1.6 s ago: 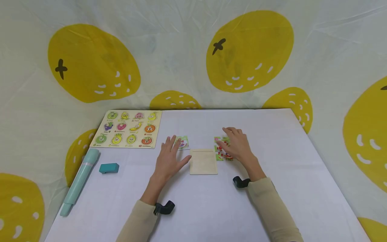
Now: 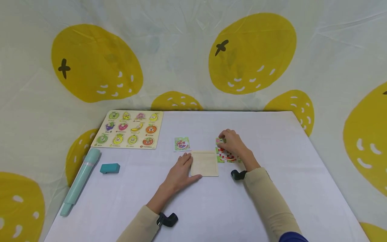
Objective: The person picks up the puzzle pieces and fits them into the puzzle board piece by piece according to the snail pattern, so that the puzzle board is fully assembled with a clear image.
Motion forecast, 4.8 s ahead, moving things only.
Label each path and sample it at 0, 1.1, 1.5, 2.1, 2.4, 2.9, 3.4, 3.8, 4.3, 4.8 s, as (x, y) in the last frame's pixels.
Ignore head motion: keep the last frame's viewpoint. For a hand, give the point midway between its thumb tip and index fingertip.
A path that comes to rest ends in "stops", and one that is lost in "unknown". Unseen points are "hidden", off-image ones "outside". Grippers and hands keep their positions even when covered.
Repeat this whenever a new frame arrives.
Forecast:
green and pink corner puzzle piece: (220, 141) (215, 143) (209, 148) (200, 155) (198, 156) stops
right hand: (223, 141) (219, 140) (213, 145) (204, 152) (202, 154) (202, 155) (203, 157) (203, 156) (206, 151) (215, 144)

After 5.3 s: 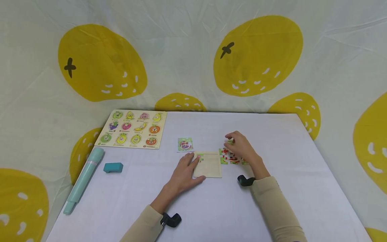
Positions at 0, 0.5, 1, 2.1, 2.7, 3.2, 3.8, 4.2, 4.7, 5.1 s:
green edge puzzle piece: (231, 142) (232, 142) (232, 143) (230, 141) (224, 143) (217, 147) (207, 155) stops
right hand: (229, 141) (237, 142) (237, 143) (237, 140) (232, 143) (225, 147) (216, 154) (214, 156) stops

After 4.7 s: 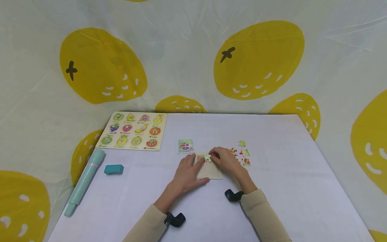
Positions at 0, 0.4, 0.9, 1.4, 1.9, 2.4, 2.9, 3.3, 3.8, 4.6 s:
right hand: (214, 157) (214, 159) (213, 160) (213, 160) (217, 155) (225, 149) (235, 144) (241, 142) (246, 142) (247, 143)

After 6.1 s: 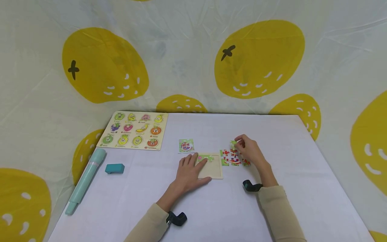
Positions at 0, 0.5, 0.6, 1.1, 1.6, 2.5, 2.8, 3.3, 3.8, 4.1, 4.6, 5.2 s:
green corner puzzle piece: (233, 144) (226, 148) (225, 149) (218, 154) (214, 156) stops
right hand: (240, 143) (232, 148) (231, 149) (224, 153) (221, 157) (219, 159) (219, 159) (218, 159) (218, 159) (221, 156) (228, 152) (230, 152)

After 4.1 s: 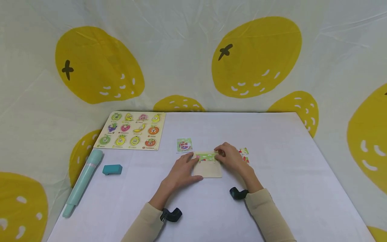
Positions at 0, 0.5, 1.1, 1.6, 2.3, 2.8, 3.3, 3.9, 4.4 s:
green and red edge puzzle piece: (222, 152) (222, 152) (223, 152) (223, 150) (216, 153) (207, 158) (201, 163) stops
right hand: (219, 155) (226, 151) (228, 151) (230, 150) (223, 152) (215, 157) (207, 162) (205, 165) (205, 166)

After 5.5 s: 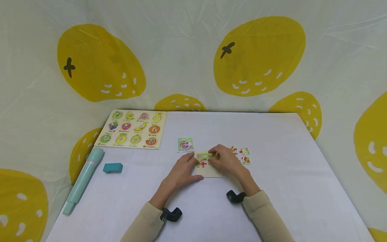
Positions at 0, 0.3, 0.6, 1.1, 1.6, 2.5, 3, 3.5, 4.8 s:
red and white center puzzle piece: (233, 149) (233, 149) (233, 149) (234, 149) (234, 149) (234, 147) (233, 147) (227, 150) (206, 164)
right hand: (213, 158) (220, 153) (227, 149) (235, 148) (237, 149) (237, 147) (237, 143) (229, 147) (213, 162)

